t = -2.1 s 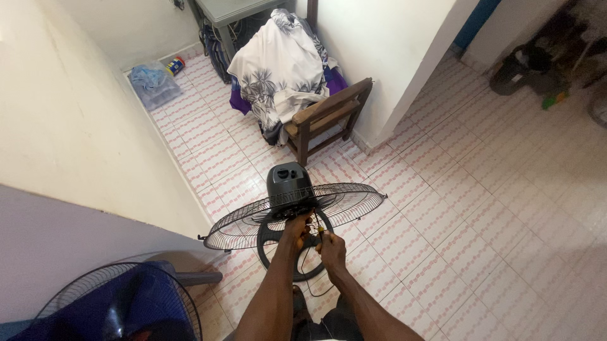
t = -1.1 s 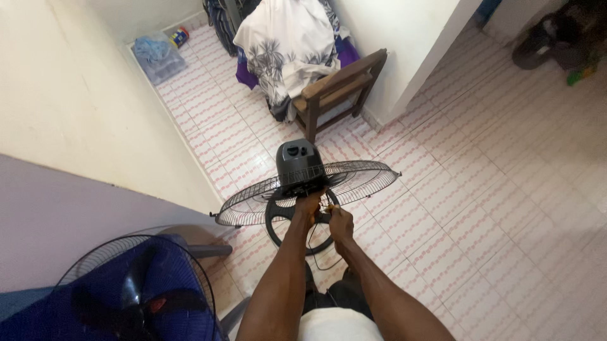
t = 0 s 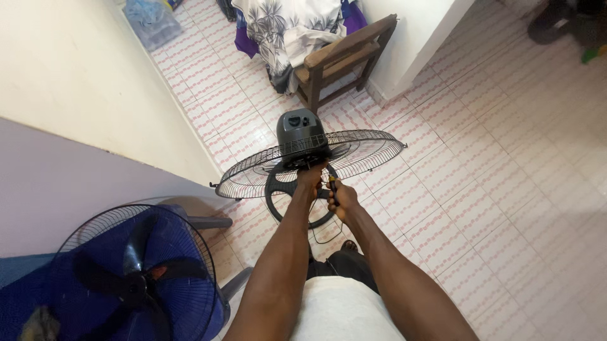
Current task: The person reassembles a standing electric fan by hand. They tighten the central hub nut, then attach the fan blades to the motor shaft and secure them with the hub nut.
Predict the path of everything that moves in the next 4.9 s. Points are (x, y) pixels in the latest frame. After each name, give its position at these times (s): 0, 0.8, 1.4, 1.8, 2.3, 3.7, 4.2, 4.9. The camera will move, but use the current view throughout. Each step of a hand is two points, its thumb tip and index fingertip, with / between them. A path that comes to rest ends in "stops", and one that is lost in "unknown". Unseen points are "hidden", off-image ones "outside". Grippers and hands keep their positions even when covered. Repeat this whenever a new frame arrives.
left hand: (327, 160)/(319, 169) (320, 158)/(320, 163) (318, 160)/(324, 161) (312, 157)/(324, 161) (316, 160)/(321, 163) (326, 159)/(316, 167) stops
right hand: (338, 177)/(327, 186) (330, 175)/(331, 184) (334, 176)/(326, 185) (332, 176)/(336, 180) (327, 177)/(331, 179) (329, 178)/(332, 178) stops

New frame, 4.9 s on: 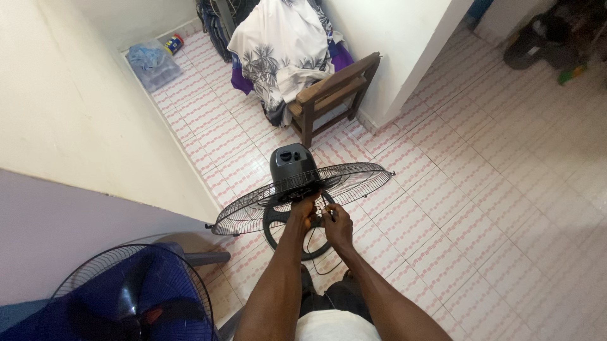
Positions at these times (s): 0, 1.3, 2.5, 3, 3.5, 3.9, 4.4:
small yellow and black screwdriver: (330, 211) (332, 208) (333, 210) (327, 212) (333, 221) (343, 231) (351, 232)
left hand: (319, 192)/(313, 198) (311, 192)/(319, 192) (308, 193)/(319, 191) (309, 194)/(320, 194) (309, 199)/(309, 197) (309, 201)/(307, 204) (292, 211)/(300, 213)
right hand: (323, 210)/(326, 207) (326, 206)/(328, 204) (324, 207)/(331, 205) (323, 209)/(322, 210) (326, 218)/(328, 219) (335, 232)/(337, 233) (345, 234)/(346, 236)

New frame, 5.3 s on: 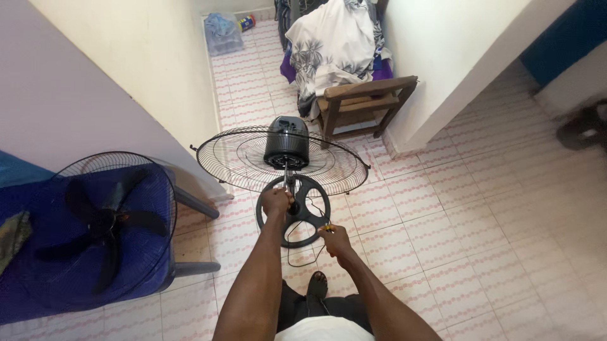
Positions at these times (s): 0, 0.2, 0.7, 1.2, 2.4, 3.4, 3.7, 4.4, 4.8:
small yellow and black screwdriver: (327, 228) (329, 234) (279, 252) (182, 295) (60, 271) (74, 257) stops
left hand: (283, 188)/(289, 192) (282, 200)/(289, 202) (269, 250)/(270, 249) (156, 301)/(163, 308) (10, 280)/(27, 282) (21, 259)/(27, 255) (46, 278)/(54, 254) (71, 273)/(76, 246) (62, 270)/(76, 253)
right hand: (319, 230)/(319, 233) (320, 237)/(321, 241) (267, 262)/(272, 265) (155, 316)/(163, 321) (15, 281)/(24, 281) (70, 268)/(81, 263) (86, 277)/(97, 273) (125, 254)/(133, 253) (109, 225)/(132, 227)

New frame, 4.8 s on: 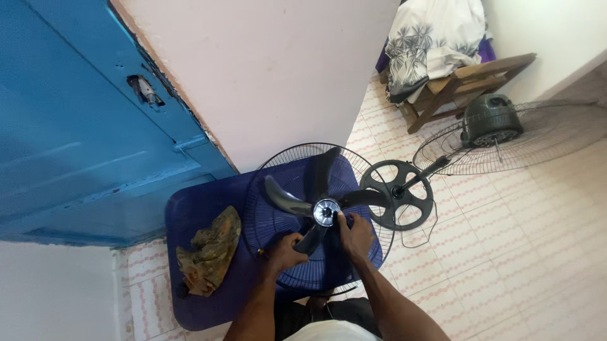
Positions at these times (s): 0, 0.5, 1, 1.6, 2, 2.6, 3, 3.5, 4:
black standing fan with rear grille: (491, 121) (491, 121) (491, 121) (491, 121) (491, 121) (491, 121) (491, 121) (489, 108) (487, 107)
black five-blade fan propeller: (326, 211) (364, 213) (424, 293) (529, 334) (544, 298) (564, 223) (560, 182) (537, 169) (535, 160)
left hand: (307, 262)/(305, 245) (327, 250)/(323, 240) (361, 284)/(368, 280) (520, 326)/(517, 315) (532, 282)/(525, 281) (505, 193)/(500, 193) (504, 143)/(504, 141) (513, 131)/(504, 138) (517, 128)/(507, 137)
right hand: (340, 214)/(350, 216) (365, 213)/(372, 211) (448, 289)/(431, 272) (532, 327)/(522, 316) (549, 296)/(534, 287) (569, 218)/(551, 217) (564, 182)/(542, 179) (546, 171)/(522, 168) (538, 160)/(517, 161)

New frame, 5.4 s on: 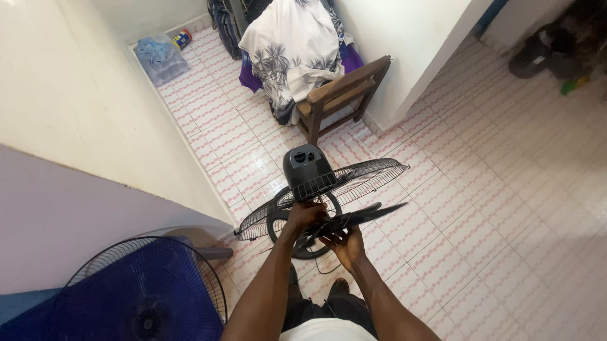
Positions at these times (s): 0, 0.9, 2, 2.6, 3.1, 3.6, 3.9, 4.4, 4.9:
black five-blade fan propeller: (333, 225) (329, 215) (314, 213) stops
left hand: (324, 206)/(324, 208) (326, 205)/(324, 209) (319, 222)/(318, 200) (321, 219)/(318, 200) (318, 215)/(317, 200) (316, 213)/(318, 194) (317, 211)/(317, 195) stops
right hand: (350, 219)/(335, 220) (344, 210)/(331, 211) (341, 207)/(324, 208) (342, 204)/(324, 205) (342, 205)/(322, 207) (341, 205)/(324, 206) (336, 208)/(319, 214) (323, 214)/(315, 216) (322, 215)/(314, 218)

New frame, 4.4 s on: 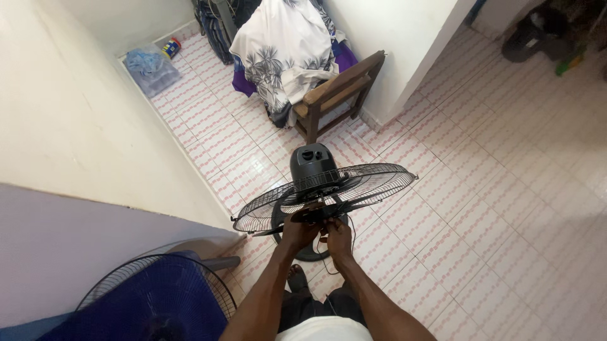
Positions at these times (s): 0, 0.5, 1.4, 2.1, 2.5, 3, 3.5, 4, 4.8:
black standing fan with rear grille: (315, 172) (314, 175) (315, 179) (317, 183) (318, 184) (319, 183) (315, 184) stops
black five-blade fan propeller: (322, 214) (322, 216) (348, 209) (349, 213) (350, 214) (350, 216) (351, 214) (353, 215) (351, 221)
left hand: (323, 221)/(323, 205) (325, 223)/(321, 206) (341, 202)/(345, 209) (346, 206)/(348, 208) (348, 207)/(351, 211) (346, 209)/(346, 210) (343, 210)/(346, 212) (345, 210)/(348, 212) (317, 229)/(318, 227)
right hand: (330, 221)/(322, 223) (329, 221)/(322, 226) (360, 208)/(354, 208) (349, 218)/(366, 208) (345, 223)/(364, 205) (349, 223)/(365, 206) (343, 217)/(360, 205) (349, 218)/(360, 207) (361, 229)/(373, 198)

